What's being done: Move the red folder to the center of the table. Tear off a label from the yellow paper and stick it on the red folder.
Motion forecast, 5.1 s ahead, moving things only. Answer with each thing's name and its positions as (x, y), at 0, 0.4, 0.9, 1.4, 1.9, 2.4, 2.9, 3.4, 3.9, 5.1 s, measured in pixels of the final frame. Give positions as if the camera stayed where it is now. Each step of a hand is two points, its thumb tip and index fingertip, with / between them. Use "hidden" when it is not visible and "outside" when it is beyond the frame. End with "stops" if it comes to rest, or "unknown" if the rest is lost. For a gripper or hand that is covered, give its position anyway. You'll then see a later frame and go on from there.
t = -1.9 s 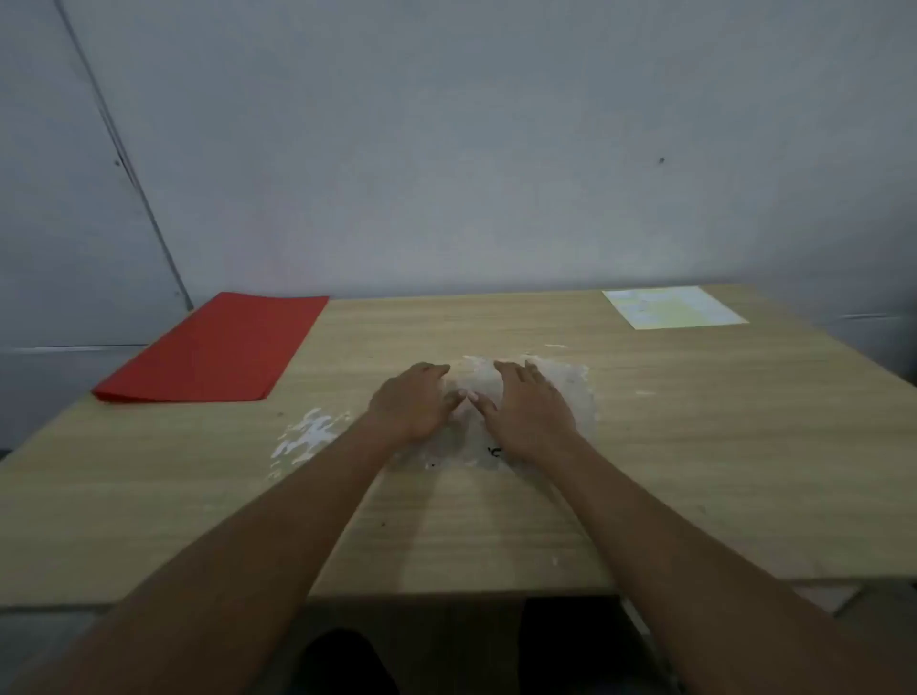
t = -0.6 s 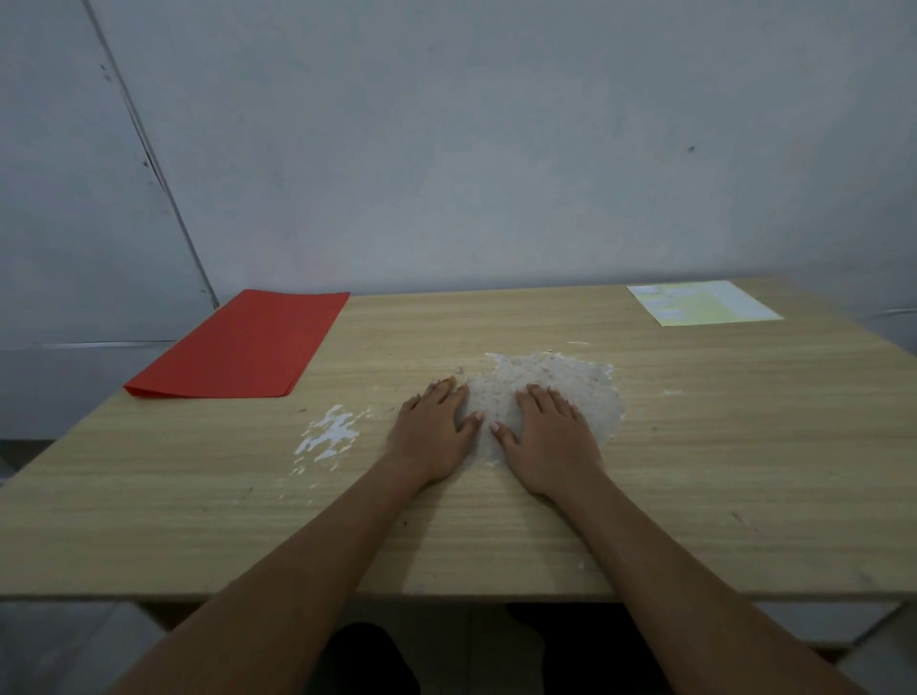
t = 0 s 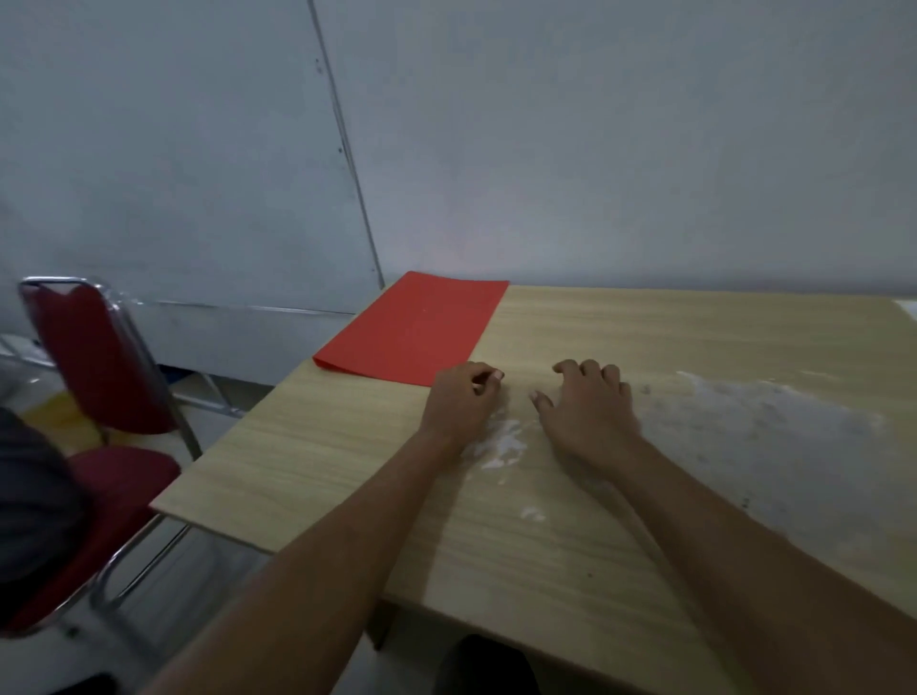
red folder: (421, 327) (421, 327) (424, 324) (425, 328) (467, 341) (595, 377) (694, 416) (695, 416) (666, 412) (666, 412)
left hand: (494, 375)/(496, 381) (407, 345)/(409, 354) (362, 350)/(346, 338) (358, 343)/(340, 343) (395, 347)/(380, 345) (521, 386)/(505, 380) (610, 420)/(589, 412) (615, 427)/(589, 414) (696, 467)/(672, 419) (900, 437)/(877, 416)
right hand: (529, 389)/(554, 369) (463, 366)/(493, 363) (447, 363)/(472, 371) (458, 348)/(476, 350) (521, 365)/(532, 351) (697, 430)/(712, 418) (845, 497)/(863, 483) (855, 507)/(871, 497) (773, 486)/(805, 441) outside

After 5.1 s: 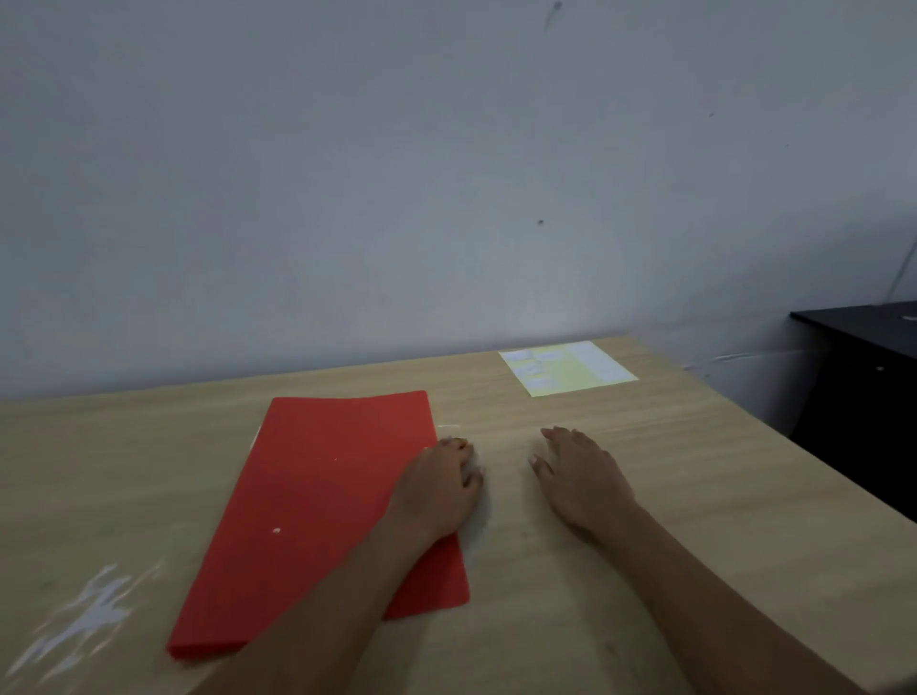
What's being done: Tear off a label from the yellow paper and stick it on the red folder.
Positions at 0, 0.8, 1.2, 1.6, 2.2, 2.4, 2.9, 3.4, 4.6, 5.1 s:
yellow label sheet: (566, 368) (565, 363) (555, 389) (539, 446) (533, 465) stops
white label sticker: (546, 354) (546, 354) (546, 354) (546, 354) (546, 354) (509, 436) (510, 434) (495, 407) (278, 415) (272, 420)
left hand: (478, 472)/(472, 456) (540, 386)/(520, 370) (528, 412)/(504, 401) (513, 461)/(477, 459) (509, 481)/(475, 439) (508, 482)/(475, 438) (508, 480)/(475, 438) (500, 446)/(469, 425) (273, 421)/(271, 429) (268, 427)/(265, 435)
right hand: (534, 455)/(547, 427) (569, 388)/(582, 372) (553, 415)/(567, 405) (537, 477)/(552, 457) (525, 434)/(528, 414) (527, 435)/(526, 423) (533, 430)/(531, 430) (525, 403)/(522, 404) (317, 416)/(315, 410) (312, 420)/(313, 415)

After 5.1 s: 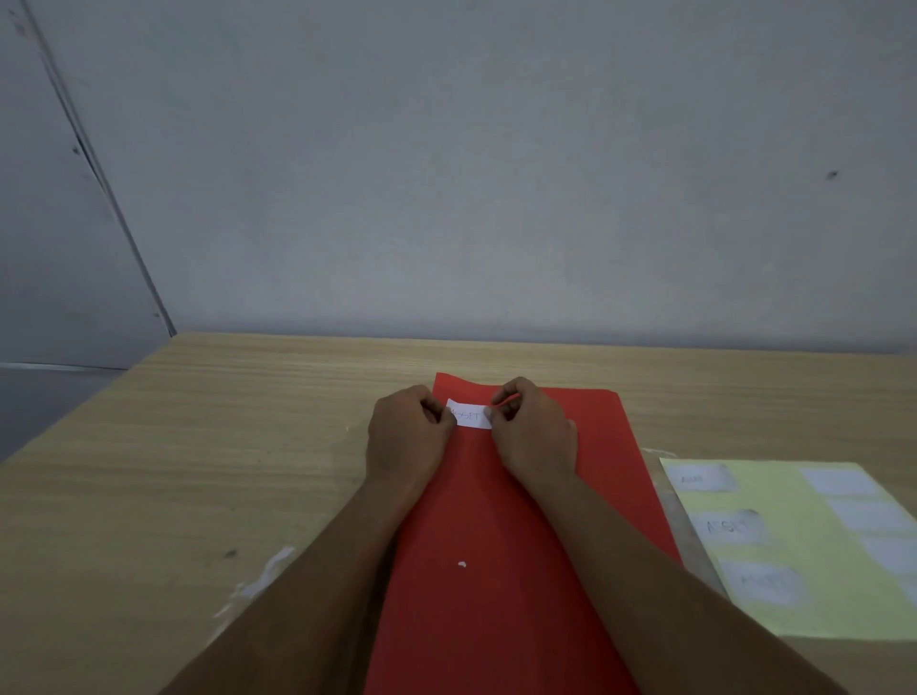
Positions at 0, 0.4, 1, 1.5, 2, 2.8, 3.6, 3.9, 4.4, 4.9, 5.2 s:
left hand: (447, 410)/(444, 419) (444, 409)/(451, 405) (459, 426)/(456, 408) (472, 442)/(463, 418) (471, 448)/(458, 416) (465, 446)/(453, 418) (464, 449)/(437, 406) (466, 445)/(461, 423) (465, 448)/(435, 414) (467, 451)/(437, 410) (467, 447)/(460, 428)
right hand: (493, 409)/(496, 404) (493, 411)/(496, 410) (477, 425)/(473, 411) (475, 437)/(468, 417) (478, 443)/(478, 418) (474, 442)/(472, 420) (471, 439)/(479, 410) (475, 446)/(470, 424) (477, 447)/(487, 415) (475, 445)/(485, 409) (474, 449)/(475, 426)

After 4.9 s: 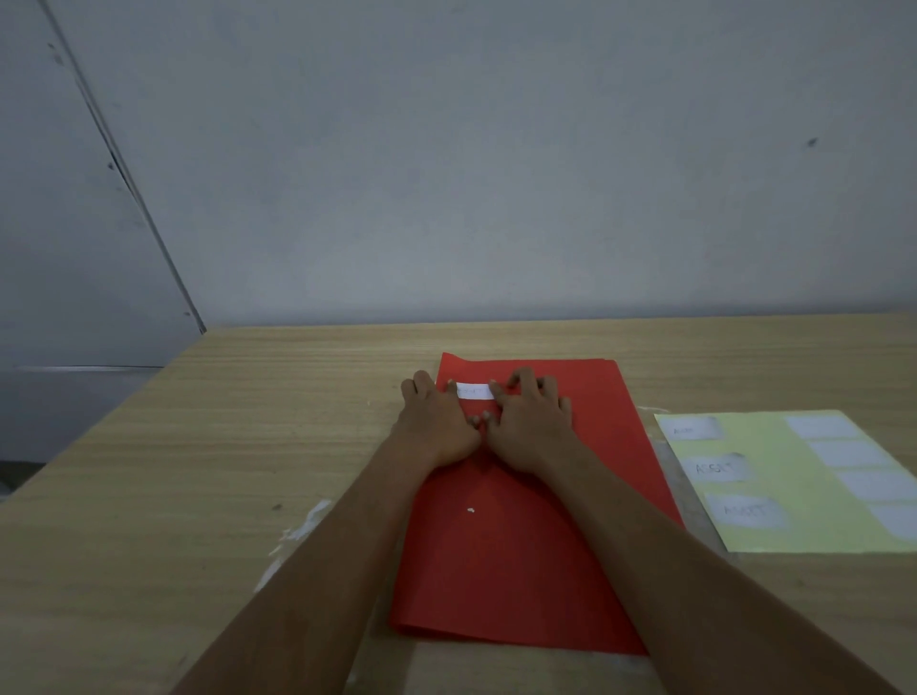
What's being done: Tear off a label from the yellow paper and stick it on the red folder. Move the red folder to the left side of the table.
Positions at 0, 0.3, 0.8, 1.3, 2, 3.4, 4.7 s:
red folder: (529, 483) (529, 483) (536, 476) (538, 482) (448, 455) (339, 408) (339, 408)
left hand: (478, 416)/(449, 383) (477, 412)/(471, 397) (458, 407)/(443, 380) (445, 452)/(434, 459) (356, 436)/(343, 430) (395, 442)/(390, 416) (750, 510)/(698, 451)
right hand: (484, 410)/(492, 379) (484, 414)/(485, 395) (565, 426)/(580, 423) (609, 461)/(655, 458) (521, 423)/(547, 403) (477, 423)/(484, 402) (796, 488)/(793, 458)

